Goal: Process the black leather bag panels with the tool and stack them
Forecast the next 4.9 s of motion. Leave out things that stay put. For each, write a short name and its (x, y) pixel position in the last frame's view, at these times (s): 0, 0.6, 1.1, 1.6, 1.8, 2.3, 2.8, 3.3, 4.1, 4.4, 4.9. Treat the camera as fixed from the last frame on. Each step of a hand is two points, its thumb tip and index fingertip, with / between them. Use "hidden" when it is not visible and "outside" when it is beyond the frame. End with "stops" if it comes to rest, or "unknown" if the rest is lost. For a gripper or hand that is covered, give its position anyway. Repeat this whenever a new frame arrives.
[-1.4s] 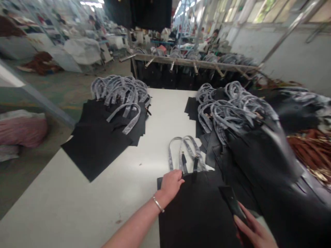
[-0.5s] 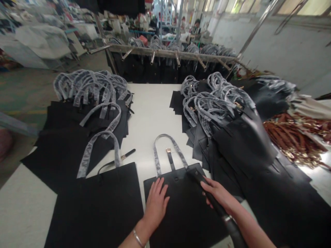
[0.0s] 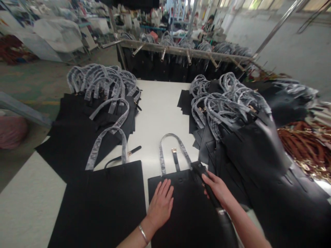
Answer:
black handheld tool with hose: (209, 186) (193, 197) (179, 194) (169, 202) (161, 192) (200, 199) (200, 198) (196, 201) (204, 211) (201, 212) (201, 196)
left hand: (171, 198)/(175, 187) (172, 208)/(179, 202) (173, 210)/(178, 205) (174, 212)/(175, 212) (173, 213)/(175, 210) (176, 155)/(174, 148) (164, 158)/(168, 160) (173, 184)/(174, 183) (184, 197)/(185, 194) (181, 195)/(184, 196) (182, 195)/(183, 192)
right hand: (204, 176)/(203, 172) (186, 188)/(187, 179) (172, 190)/(173, 181) (160, 195)/(160, 184) (155, 190)/(158, 178) (198, 201)/(201, 188) (201, 200)/(200, 189) (194, 199)/(189, 186) (207, 214)/(201, 199) (201, 212)/(196, 198) (201, 200)/(198, 187)

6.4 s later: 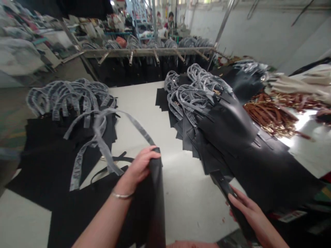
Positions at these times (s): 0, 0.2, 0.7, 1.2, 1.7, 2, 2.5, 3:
black handheld tool with hose: (232, 200) (216, 191) (189, 186) (183, 181) (192, 170) (175, 185) (166, 181) (155, 189)
right hand: (228, 193)/(227, 185) (213, 189)/(213, 180) (181, 181)/(180, 175) (178, 174)/(179, 169) (187, 161)/(188, 161) (168, 177)/(169, 172) (160, 175)/(162, 169) (148, 189)/(149, 180)

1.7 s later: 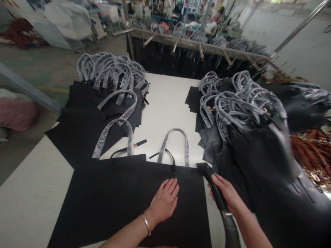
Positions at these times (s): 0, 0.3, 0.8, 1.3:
black handheld tool with hose: (214, 187) (192, 196) (183, 188) (170, 191)
left hand: (177, 198)/(180, 187) (178, 198)/(181, 191) (177, 199)/(180, 193) (178, 204)/(180, 200)
right hand: (212, 177)/(209, 175) (189, 186)/(186, 179) (179, 179)/(179, 172) (165, 188)/(165, 178)

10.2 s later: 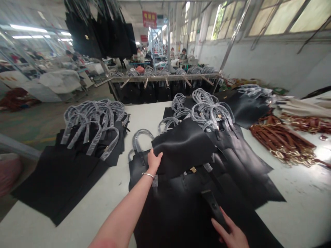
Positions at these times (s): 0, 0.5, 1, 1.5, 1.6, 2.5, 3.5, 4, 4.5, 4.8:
black handheld tool with hose: (217, 212) (228, 219) (241, 229) (210, 222) (208, 219) (229, 215) (222, 199) (236, 204) (245, 198) (241, 191)
black leather bag panel with buckle: hidden (183, 147) (188, 221) (181, 226) stops

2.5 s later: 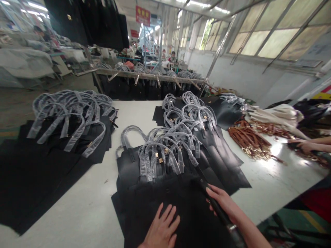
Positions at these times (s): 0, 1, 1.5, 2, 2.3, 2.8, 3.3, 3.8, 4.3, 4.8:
black handheld tool with hose: (212, 200) (207, 187) (218, 190) (225, 185) (221, 180) (230, 181) outside (226, 211) (191, 205) (200, 203)
left hand: (171, 235)/(181, 219) (187, 222)/(192, 203) (184, 222)/(192, 204) (184, 221)/(192, 204) (185, 220)/(192, 203) (188, 218)/(193, 203) (190, 219)/(193, 203) (201, 221)/(201, 203) (169, 220)/(169, 203) (170, 221)/(170, 204)
right hand: (206, 187)/(204, 184) (202, 176)/(200, 179) (211, 181)/(209, 176) (218, 174)/(217, 171) (217, 168)/(215, 167) (224, 169)/(224, 165) (267, 238)/(264, 235) (222, 203)/(221, 196) (187, 200)/(186, 191) (194, 192)/(195, 185)

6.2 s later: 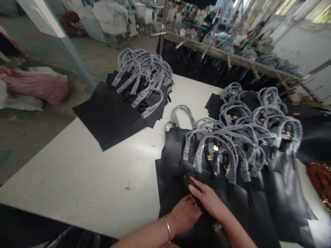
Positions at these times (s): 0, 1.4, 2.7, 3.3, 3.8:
black handheld tool with hose: (195, 194) (201, 196) (204, 191) (231, 204) (240, 224)
right hand: (192, 188)/(191, 179) (201, 198)/(199, 186) (202, 190)/(200, 178) (233, 209)/(231, 198) (246, 231)/(237, 215)

